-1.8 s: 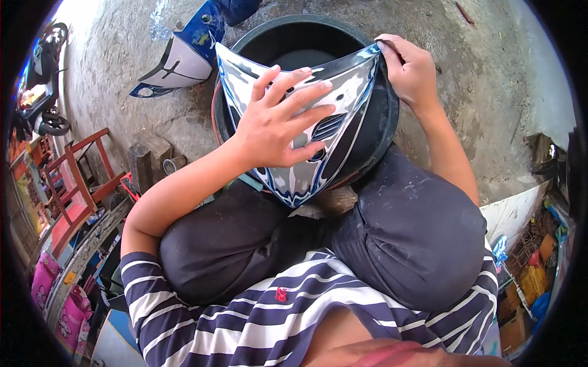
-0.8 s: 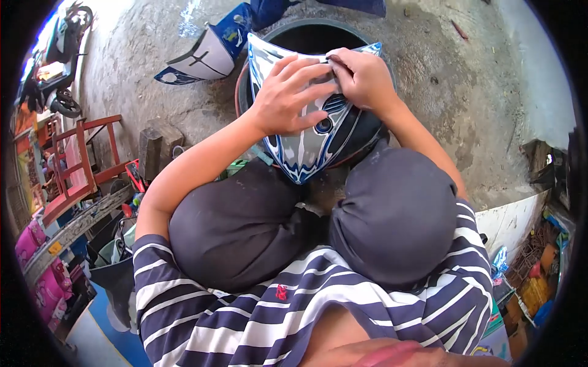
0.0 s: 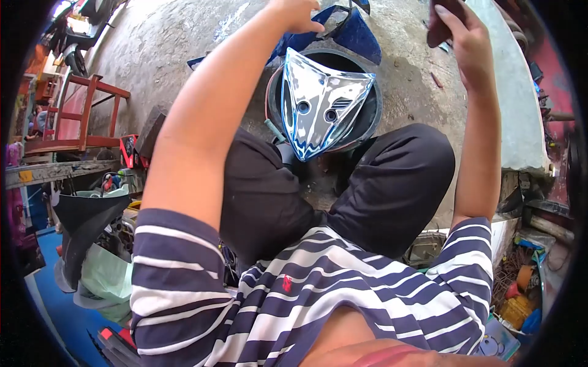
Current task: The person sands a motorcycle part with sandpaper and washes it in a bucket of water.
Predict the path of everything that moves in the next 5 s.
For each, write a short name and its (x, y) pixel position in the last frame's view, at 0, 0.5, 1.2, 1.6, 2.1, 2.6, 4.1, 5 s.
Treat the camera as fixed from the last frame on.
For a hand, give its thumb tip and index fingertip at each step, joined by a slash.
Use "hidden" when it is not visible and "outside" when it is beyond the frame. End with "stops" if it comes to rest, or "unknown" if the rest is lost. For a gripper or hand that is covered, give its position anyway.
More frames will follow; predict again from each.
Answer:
small piece of sandpaper: (442, 22) (333, 64) (324, 86) (322, 82) (324, 82) (322, 78) (319, 85) (322, 78)
left hand: (319, 29)/(314, 6) (299, 72)/(294, 39) (317, 75)/(304, 63) (322, 82)/(310, 68) (324, 83)/(319, 66) (324, 82)/(320, 64) (312, 73)/(305, 49) (318, 77)/(312, 51)
right hand: (433, 18)/(432, 3) (341, 65)/(333, 63) (329, 85)/(327, 86) (328, 87)/(323, 88) (333, 86)/(326, 85) (333, 79)/(325, 77) (324, 85)/(321, 83) (326, 77)/(326, 77)

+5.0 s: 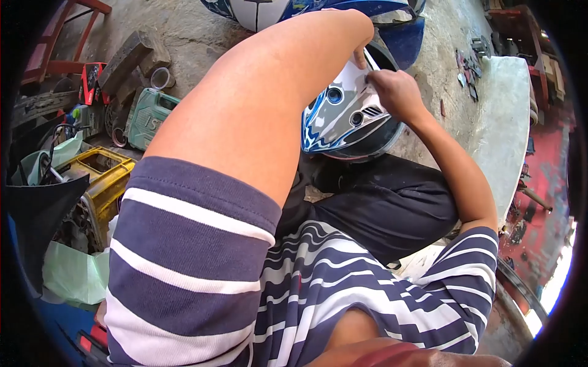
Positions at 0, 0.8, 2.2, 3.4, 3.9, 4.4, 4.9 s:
small piece of sandpaper: (368, 80) (369, 81) (376, 77) (389, 87) (389, 75) (390, 71) (404, 80)
right hand: (374, 82)/(372, 81) (375, 85)/(371, 81) (382, 82)/(379, 79) (384, 76)/(374, 69) (399, 76)/(389, 61) (397, 79)/(392, 60) (402, 75)/(401, 72)

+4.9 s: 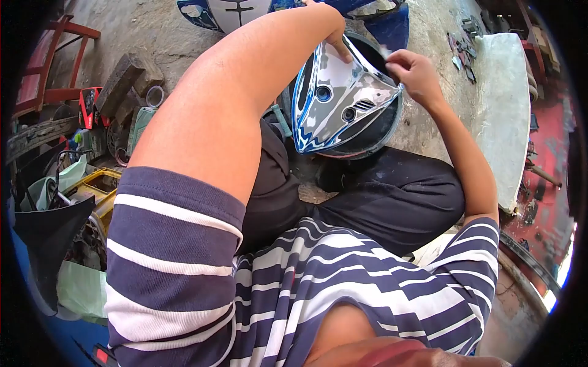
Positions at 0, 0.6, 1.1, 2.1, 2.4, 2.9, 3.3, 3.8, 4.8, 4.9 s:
small piece of sandpaper: (392, 70) (376, 67) (374, 65) (389, 71) (389, 75) (403, 68) (358, 76) (356, 74) (353, 76) (360, 67)
left hand: (346, 65)/(340, 23) (347, 65)/(339, 24) (347, 65)/(339, 24) (346, 65)/(338, 27) (346, 65)/(338, 26) (347, 66)/(338, 27) (347, 66)/(343, 34) stops
right hand: (390, 64)/(388, 62) (371, 86)/(373, 78) (371, 79)/(372, 75) (388, 61)/(384, 58) (385, 64)/(379, 63) (392, 63)/(389, 59) (359, 83)/(359, 80) (356, 85)/(355, 78) (356, 86)/(354, 82) (363, 75)/(360, 69)

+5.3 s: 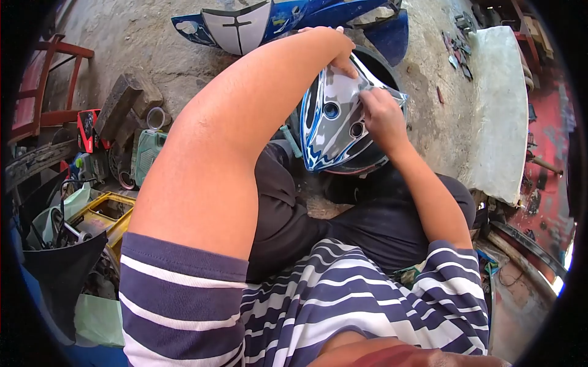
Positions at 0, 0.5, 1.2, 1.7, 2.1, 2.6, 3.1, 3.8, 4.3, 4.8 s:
small piece of sandpaper: (364, 93) (364, 82) (365, 94) (366, 92) (366, 93) (362, 92) (360, 80) (362, 79) (358, 89) (364, 93)
right hand: (365, 100)/(363, 94) (366, 92)/(365, 84) (363, 101)/(362, 93) (366, 102)/(364, 94) (364, 101)/(363, 92) (360, 98)/(361, 91) (361, 82)/(359, 78) (361, 85)/(361, 81) (358, 94)/(357, 86) (362, 102)/(361, 93)

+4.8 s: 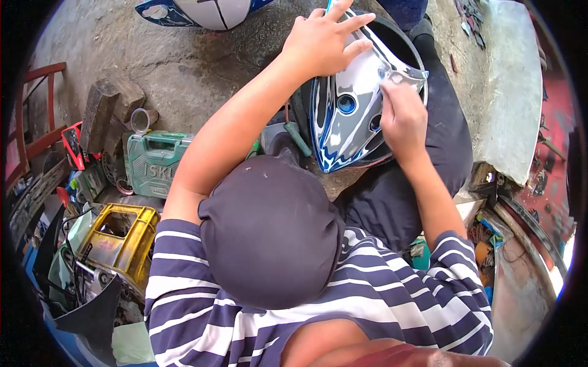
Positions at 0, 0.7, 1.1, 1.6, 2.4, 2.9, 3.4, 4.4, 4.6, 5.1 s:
small piece of sandpaper: (387, 81) (388, 80) (384, 65) (386, 88) (384, 69) (385, 73) (388, 78) (389, 79) (386, 71) (385, 66)
left hand: (365, 44)/(367, 13) (363, 43)/(366, 12) (366, 45)/(368, 13) (364, 43)/(365, 12) (364, 44)/(368, 13) (364, 44)/(367, 11) (366, 44)/(369, 12) (365, 43)/(367, 11) (367, 48)/(377, 24) (367, 46)/(377, 22)
right hand: (385, 91)/(384, 82) (387, 91)/(383, 77) (386, 78)/(382, 63) (386, 96)/(385, 84) (386, 76)/(383, 69) (387, 86)/(383, 74) (387, 91)/(386, 80) (388, 90)/(387, 80) (387, 83)/(385, 72) (386, 77)/(384, 65)

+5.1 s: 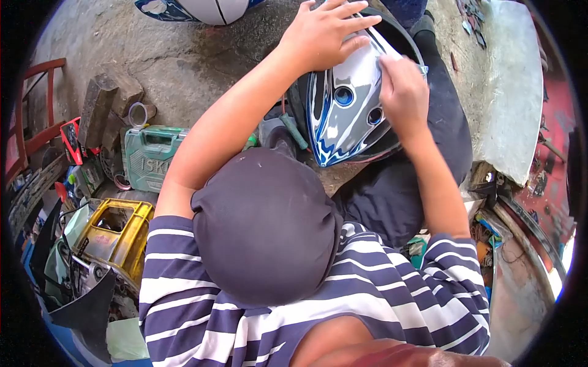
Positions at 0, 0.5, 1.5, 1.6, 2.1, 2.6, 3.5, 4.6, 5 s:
small piece of sandpaper: (383, 59) (385, 68) (378, 69) (390, 61) (382, 64) (378, 70) stops
right hand: (384, 70)/(382, 58) (392, 85)/(383, 73) (381, 84)/(376, 71) (391, 74)/(387, 61) (383, 77)/(378, 65) (381, 80)/(377, 70) (379, 79)/(375, 68) (389, 80)/(382, 65) (385, 84)/(381, 69)

